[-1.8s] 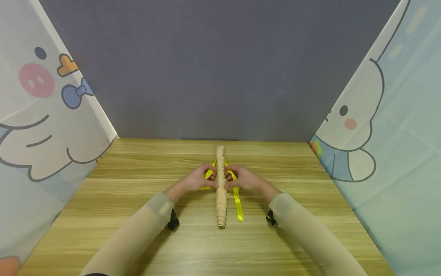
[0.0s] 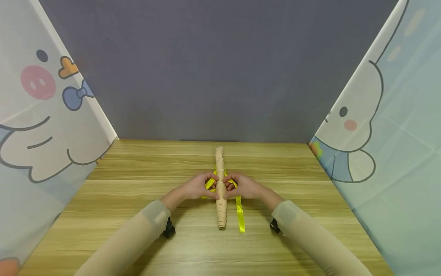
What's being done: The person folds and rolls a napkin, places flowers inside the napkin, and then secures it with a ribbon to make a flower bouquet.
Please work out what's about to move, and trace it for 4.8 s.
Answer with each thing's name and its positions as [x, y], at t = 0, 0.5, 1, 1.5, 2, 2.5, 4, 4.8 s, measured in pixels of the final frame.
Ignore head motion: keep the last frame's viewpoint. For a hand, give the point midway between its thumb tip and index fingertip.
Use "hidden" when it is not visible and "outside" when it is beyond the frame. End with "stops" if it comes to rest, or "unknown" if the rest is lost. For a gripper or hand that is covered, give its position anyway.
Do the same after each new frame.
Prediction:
yellow ribbon: [225, 175] [225, 177] [226, 180] [226, 181] [227, 185] [228, 183] [227, 179] [227, 179]
left hand: [218, 192] [217, 196] [217, 202] [217, 205] [217, 209] [207, 194] [172, 178] [167, 177]
right hand: [222, 193] [222, 197] [222, 201] [222, 205] [223, 209] [232, 201] [268, 181] [275, 182]

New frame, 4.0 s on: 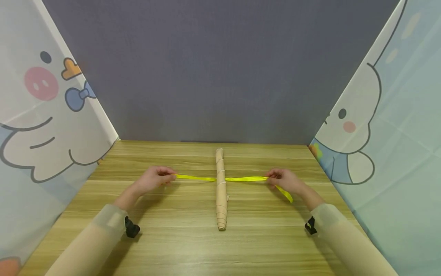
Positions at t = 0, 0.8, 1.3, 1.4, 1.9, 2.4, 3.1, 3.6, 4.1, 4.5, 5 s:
yellow ribbon: [227, 179] [227, 179] [227, 180] [227, 180] [227, 180] [227, 180] [227, 180] [229, 173] [223, 169] stops
left hand: [172, 179] [167, 177] [166, 179] [166, 179] [168, 174] [178, 165] [192, 156] [208, 153] [219, 157] stops
right hand: [268, 182] [275, 183] [278, 184] [278, 183] [276, 176] [267, 170] [251, 164] [235, 164] [224, 163] stops

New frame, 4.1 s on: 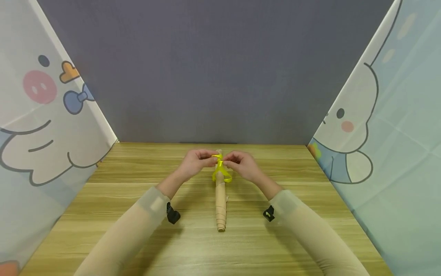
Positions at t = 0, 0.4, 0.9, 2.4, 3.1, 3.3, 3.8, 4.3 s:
left hand: [217, 158] [218, 163] [218, 160] [188, 177] [184, 182] [184, 182] [183, 184] [190, 180]
right hand: [222, 164] [220, 161] [222, 162] [251, 169] stops

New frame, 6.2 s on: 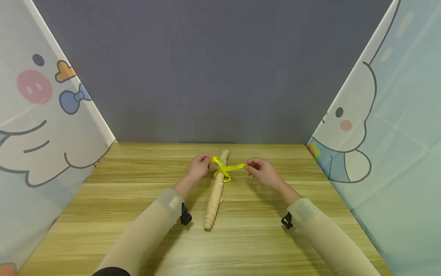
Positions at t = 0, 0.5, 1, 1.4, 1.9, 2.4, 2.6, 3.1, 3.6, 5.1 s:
left hand: [211, 158] [212, 156] [220, 172] [219, 174] [219, 175] [217, 169] [217, 170] [219, 174] [217, 175] [190, 192]

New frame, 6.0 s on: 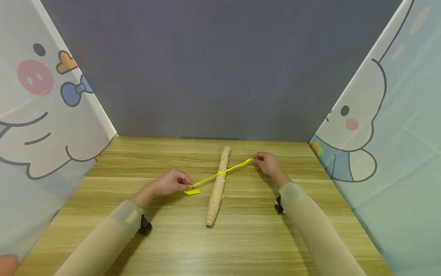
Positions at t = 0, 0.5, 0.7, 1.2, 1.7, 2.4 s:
rolled beige napkin: [218, 186] [220, 187] [221, 187] [225, 189] stops
left hand: [188, 191] [188, 194] [190, 196] [193, 198] [194, 200] [194, 193]

